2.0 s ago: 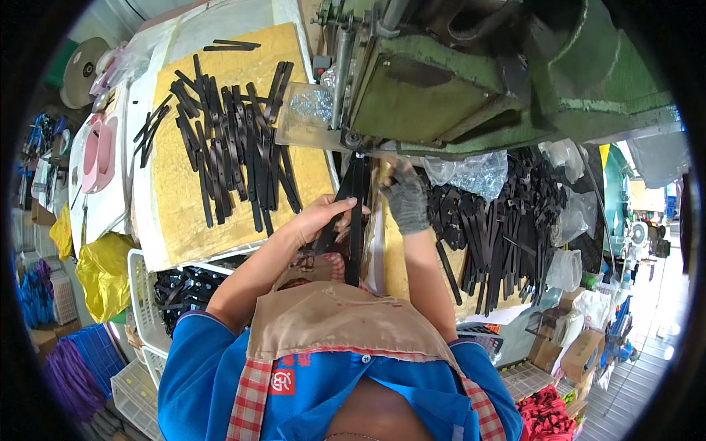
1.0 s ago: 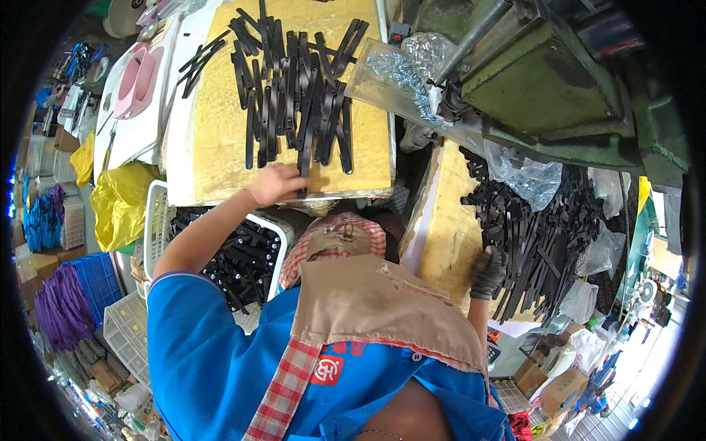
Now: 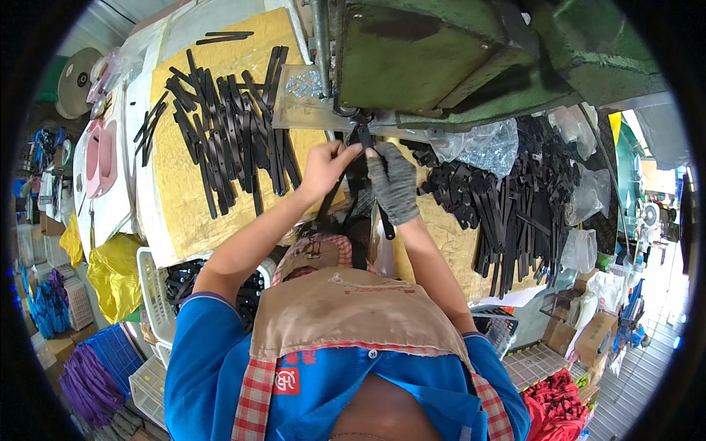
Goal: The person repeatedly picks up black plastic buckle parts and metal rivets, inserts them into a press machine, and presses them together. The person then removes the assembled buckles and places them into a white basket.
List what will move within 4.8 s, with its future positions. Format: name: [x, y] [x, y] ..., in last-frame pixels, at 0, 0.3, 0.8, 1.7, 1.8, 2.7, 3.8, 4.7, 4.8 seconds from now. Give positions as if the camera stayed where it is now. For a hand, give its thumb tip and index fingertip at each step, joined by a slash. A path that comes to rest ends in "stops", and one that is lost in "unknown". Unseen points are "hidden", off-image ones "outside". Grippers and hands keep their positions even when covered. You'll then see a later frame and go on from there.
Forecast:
long black strip: [377, 190] [364, 179] [359, 180] [359, 180] [359, 180] [355, 185] hidden hidden hidden
small black bracket: hidden hidden [436, 186] [411, 147] [400, 140] [369, 136] hidden hidden hidden
left hand: [355, 148]/[340, 165] [367, 78]/[358, 83] [356, 99]/[355, 98] [309, 151]/[313, 152] [314, 148]/[317, 149] [356, 173]/[357, 174] [273, 135]/[260, 134] [344, 149]/[346, 164] [346, 148]/[346, 167]
right hand: [370, 153]/[374, 151] [365, 159]/[370, 153] [435, 196]/[437, 178] [415, 158]/[413, 155] [402, 149]/[400, 149] [384, 131]/[380, 124] [487, 214]/[490, 214] [392, 184]/[393, 194] [390, 183]/[391, 192]

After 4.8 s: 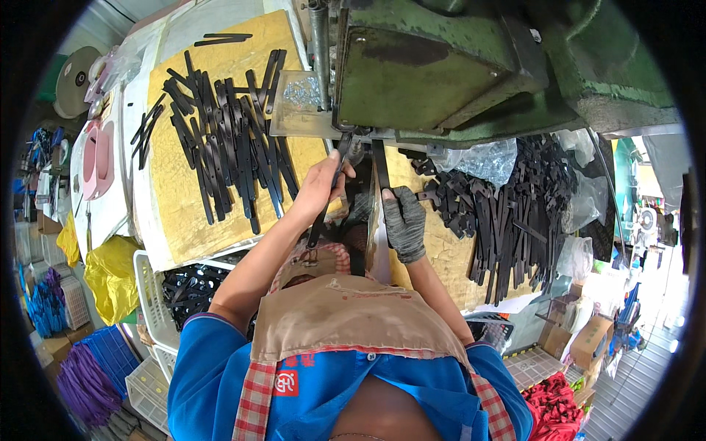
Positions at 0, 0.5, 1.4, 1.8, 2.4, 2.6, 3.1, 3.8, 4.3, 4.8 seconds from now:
long black strip: [330, 190] [337, 187] [343, 189] [343, 189] [343, 189] [343, 189] [344, 198] [344, 189] stops
long black strip: [384, 182] [372, 184] [363, 193] stops
small black bracket: hidden hidden hidden [430, 190] [371, 136] [366, 135] [356, 163] [364, 137] [368, 135] [370, 139]
silver metal rivet: hidden hidden hidden hidden [310, 118] [315, 136] [350, 183] [314, 160] [323, 173] [360, 139]
left hand: [342, 158]/[343, 177] [355, 164]/[349, 179] [358, 124]/[357, 118] [344, 139]/[340, 127] [311, 127]/[308, 116] [319, 142]/[318, 132] [358, 187]/[352, 179] [311, 145]/[314, 166] [314, 161]/[322, 170] [359, 188]/[362, 199]
right hand: [387, 193]/[388, 202] [374, 193]/[378, 197] [433, 199]/[437, 188] [433, 197]/[430, 189] [365, 129]/[370, 118] [364, 132]/[371, 119] [365, 178]/[362, 199] [363, 146]/[371, 139] [371, 140]/[372, 132] [376, 146]/[375, 147]

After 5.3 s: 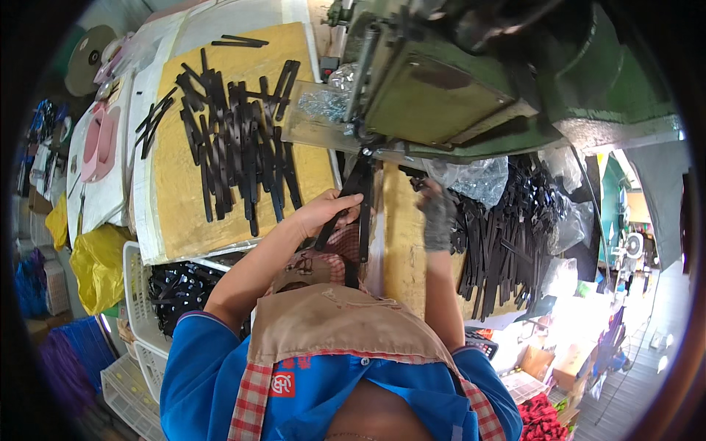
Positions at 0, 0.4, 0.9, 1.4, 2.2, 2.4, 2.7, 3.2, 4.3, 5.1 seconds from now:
long black strip: [340, 204] [198, 238] hidden hidden hidden hidden hidden hidden hidden hidden
long black strip: [365, 209] [211, 244] hidden hidden hidden hidden hidden hidden hidden hidden
long black strip: hidden hidden hidden [240, 128] [342, 193] stops
long black strip: hidden hidden hidden [466, 232] [373, 197] [370, 200] [366, 205] stops
small black bracket: hidden hidden hidden hidden hidden hidden hidden [416, 211] [372, 158] [375, 156]
left hand: [360, 195]/[358, 213] [258, 214]/[255, 206] [258, 143]/[244, 143] [244, 128]/[236, 131] [350, 155]/[348, 162] [369, 105]/[366, 104] [378, 100]/[375, 100] [348, 141]/[345, 144] [328, 174]/[336, 172] [362, 159]/[349, 142]
right hand: [435, 188]/[428, 180] [472, 242]/[488, 242] [478, 242]/[481, 244] [461, 242]/[455, 245] [379, 218]/[386, 213] [375, 219]/[379, 212] [422, 228]/[442, 214] [412, 219]/[428, 203] [365, 150]/[370, 144] [396, 143]/[389, 143]

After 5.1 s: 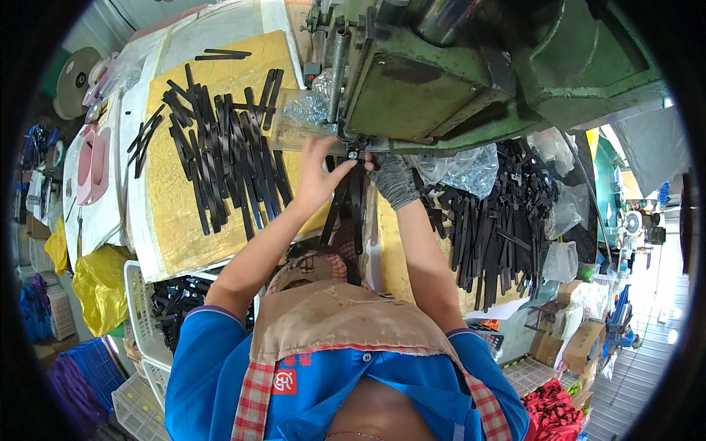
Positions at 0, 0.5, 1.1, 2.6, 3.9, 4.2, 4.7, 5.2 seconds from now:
long black strip: hidden hidden [242, 216] [343, 202] stops
small black bracket: hidden hidden hidden hidden [427, 199] [433, 197] [421, 182] [366, 156]
left hand: [350, 161]/[336, 145] [349, 201]/[359, 216] [255, 200]/[244, 199] [333, 154]/[328, 161] [354, 156]/[350, 151] [354, 157]/[350, 154] [310, 125]/[300, 121] [302, 139]/[294, 129]
right hand: [383, 142]/[376, 142] [399, 157]/[388, 153] [472, 228]/[484, 228] [366, 221]/[363, 235] [419, 202]/[427, 197] [428, 204]/[435, 200] [411, 184]/[419, 174] [360, 149]/[365, 142]

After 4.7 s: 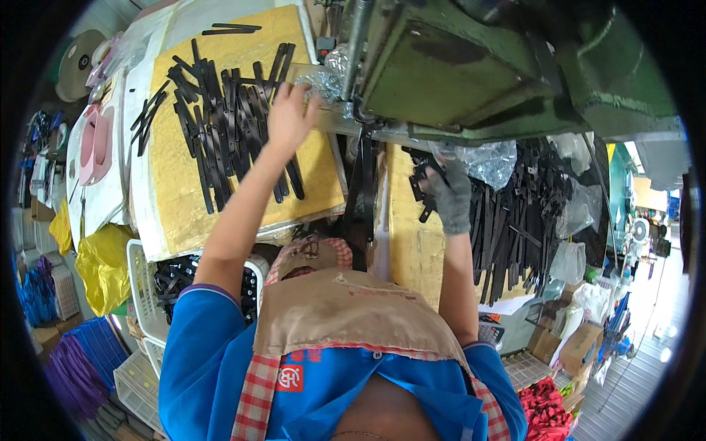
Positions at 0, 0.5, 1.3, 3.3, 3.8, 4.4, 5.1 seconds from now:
small black bracket: [437, 169] [379, 137] [380, 140] hidden hidden hidden hidden
long black strip: hidden hidden hidden hidden hidden [275, 171] [343, 170]
left hand: [322, 102]/[312, 98] [313, 116]/[305, 105] [363, 141]/[358, 133] [379, 83]/[382, 75] [268, 121]/[266, 117] [287, 194]/[297, 182] [353, 156]/[350, 147]
right hand: [426, 170]/[435, 159] [374, 129]/[380, 122] [400, 134]/[392, 131] [366, 132]/[377, 112] [392, 141]/[392, 130] [461, 219]/[469, 212] [471, 228]/[470, 229]

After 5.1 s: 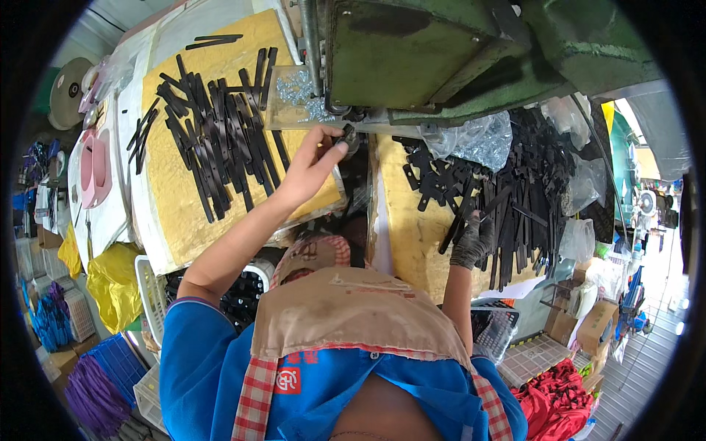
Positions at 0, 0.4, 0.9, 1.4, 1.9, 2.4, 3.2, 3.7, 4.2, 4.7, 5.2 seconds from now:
long black strip: [329, 165] [323, 181] [329, 181] [327, 180] [327, 180] [327, 180] [327, 180] [327, 180] [327, 180] [327, 182] [256, 228]
long black strip: [469, 218] [400, 177] [370, 174] [372, 177] [349, 185] [349, 185] [349, 185] [349, 185] [349, 185] [339, 185] [266, 207]
small black bracket: hidden hidden hidden hidden hidden [432, 179] [419, 171] [361, 128] [367, 133] [367, 135] [208, 211]
left hand: [341, 150]/[337, 142] [347, 140]/[338, 139] [354, 149]/[342, 148] [363, 92]/[362, 87] [334, 113]/[332, 108] [357, 131]/[343, 137] [361, 129]/[347, 135] [301, 122]/[295, 113] [352, 132]/[344, 126] [338, 176]/[343, 184] [280, 212]/[291, 212]
right hand: [473, 212]/[472, 213] [405, 191]/[401, 200] [374, 182]/[373, 195] [369, 184]/[370, 194] [423, 200]/[433, 189] [427, 183]/[435, 180] [408, 173]/[420, 161] [365, 127]/[367, 130] [375, 120]/[371, 116] [393, 125]/[382, 122] [455, 180]/[460, 176]

